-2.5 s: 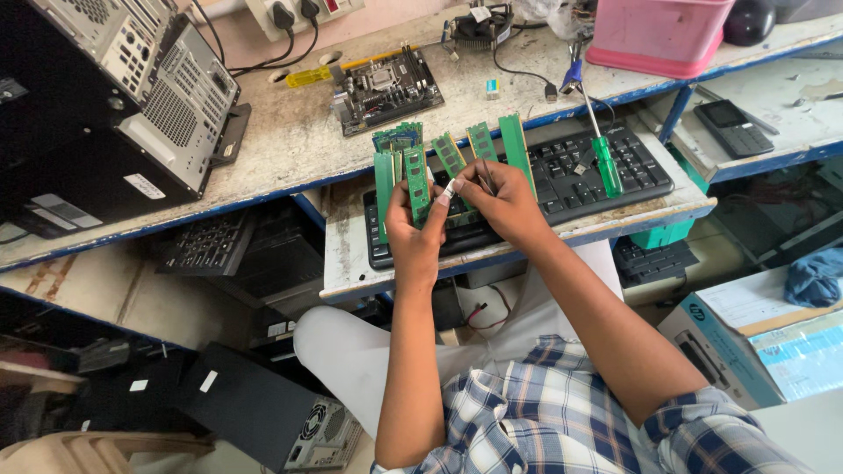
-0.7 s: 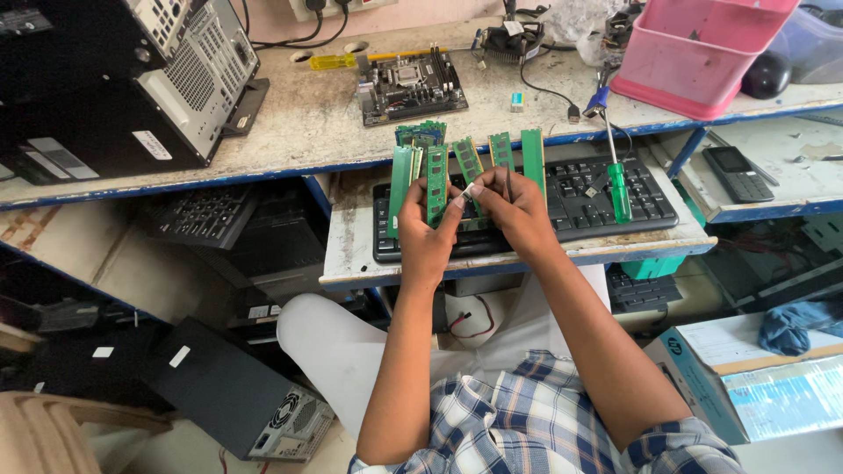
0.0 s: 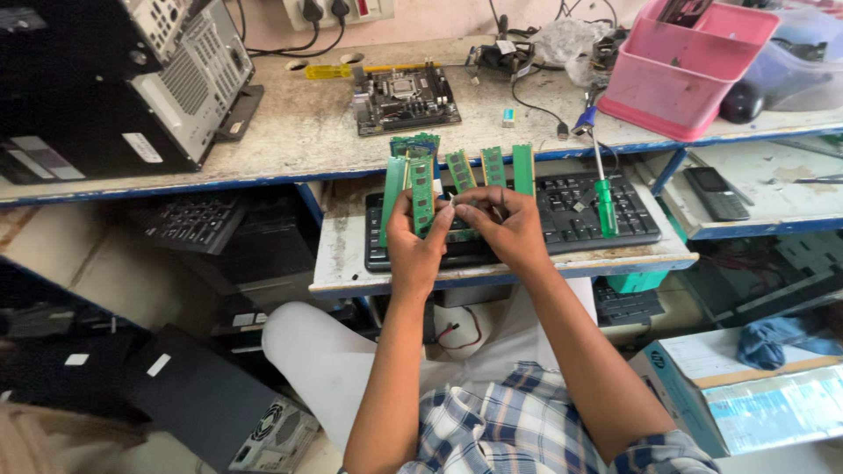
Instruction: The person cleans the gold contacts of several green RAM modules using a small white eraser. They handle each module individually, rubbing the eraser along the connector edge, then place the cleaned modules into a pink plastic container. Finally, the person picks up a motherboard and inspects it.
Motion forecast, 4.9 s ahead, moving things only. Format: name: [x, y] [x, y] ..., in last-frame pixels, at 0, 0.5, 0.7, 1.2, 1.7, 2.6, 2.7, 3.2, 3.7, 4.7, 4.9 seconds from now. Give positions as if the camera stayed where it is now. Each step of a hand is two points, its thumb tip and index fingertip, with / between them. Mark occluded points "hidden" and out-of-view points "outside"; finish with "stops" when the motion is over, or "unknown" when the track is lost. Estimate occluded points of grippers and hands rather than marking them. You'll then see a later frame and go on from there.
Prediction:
left hand: [451, 209]/[439, 201] [450, 209]/[437, 199] [452, 209]/[438, 198] [455, 210]/[441, 201] [449, 207]/[434, 199] [458, 206]/[443, 201] [460, 208]/[445, 201] [462, 207]/[447, 200] [461, 209]/[449, 199] [463, 210]/[455, 202] [462, 210]/[455, 202]

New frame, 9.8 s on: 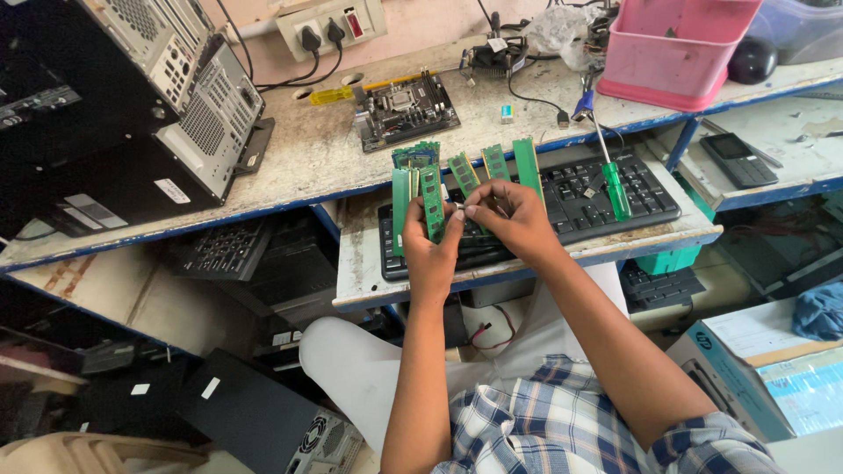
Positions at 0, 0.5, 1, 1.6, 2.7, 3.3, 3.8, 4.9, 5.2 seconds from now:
metal tweezers: [502, 205] [504, 199] [500, 204] [486, 196] [460, 205] [455, 202] [461, 207] [464, 198] [460, 210]
left hand: [460, 213]/[447, 209] [462, 217]/[449, 210] [461, 214]/[444, 207] [413, 208]/[432, 193] [410, 204]/[438, 184] [409, 204]/[445, 189] [449, 218]/[452, 192] [443, 209]/[441, 190] [441, 211]/[447, 186]
right hand: [472, 210]/[471, 205] [477, 203]/[474, 199] [472, 208]/[467, 202] [472, 209]/[479, 192] [458, 217]/[455, 191] [460, 220]/[450, 188] [461, 214]/[462, 204] [468, 201]/[468, 192] [461, 215]/[460, 204]

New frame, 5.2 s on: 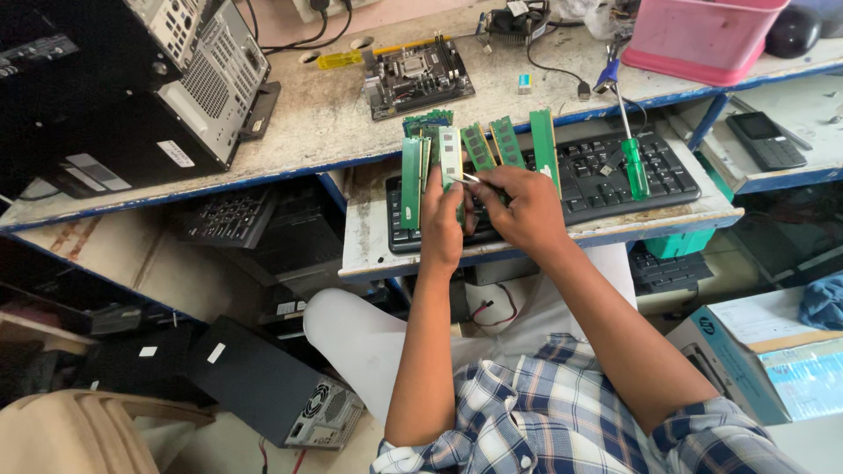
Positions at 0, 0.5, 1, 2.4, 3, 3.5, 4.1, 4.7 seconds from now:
left hand: [457, 183]/[464, 157] [465, 178]/[456, 157] [462, 177]/[452, 160] [455, 181]/[459, 163] [446, 181]/[442, 165] [446, 183]/[446, 164] [448, 182]/[446, 165] [454, 179]/[465, 170]
right hand: [479, 187]/[478, 176] [480, 184]/[483, 178] [472, 183]/[473, 186] [472, 186]/[481, 184] [461, 185]/[468, 187] [463, 186]/[467, 191] [466, 184]/[471, 188] [475, 181]/[475, 173]

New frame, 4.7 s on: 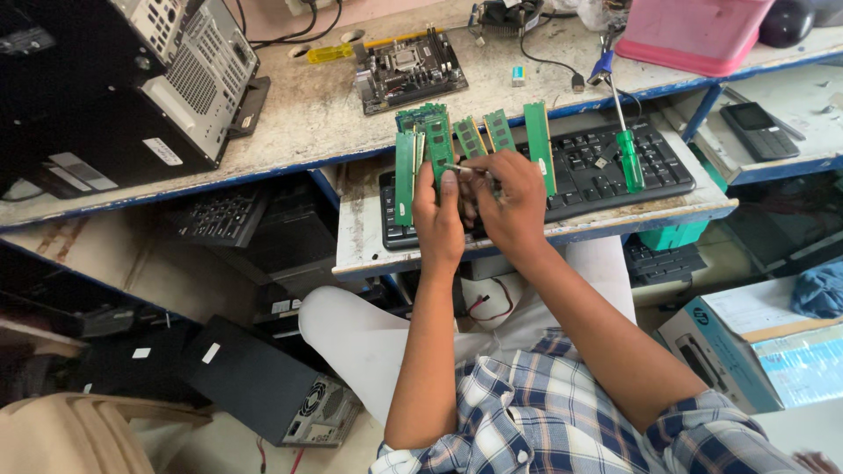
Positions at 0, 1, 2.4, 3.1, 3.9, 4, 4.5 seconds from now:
green RAM module: [441, 161] [474, 170] [408, 205] [397, 214] [384, 209] [383, 211] [394, 212]
metal tweezers: [465, 170] [515, 147] [439, 207] [423, 212] [417, 213] [415, 214] [424, 211]
left hand: [448, 171]/[459, 163] [474, 183]/[472, 169] [357, 187]/[406, 193] [366, 185]/[392, 202] [338, 194]/[384, 200] [335, 195]/[384, 200] [346, 189]/[392, 201]
right hand: [469, 174]/[470, 166] [497, 145]/[508, 134] [443, 221]/[452, 212] [425, 230]/[434, 223] [416, 227]/[428, 227] [413, 226]/[428, 226] [425, 227]/[433, 223]

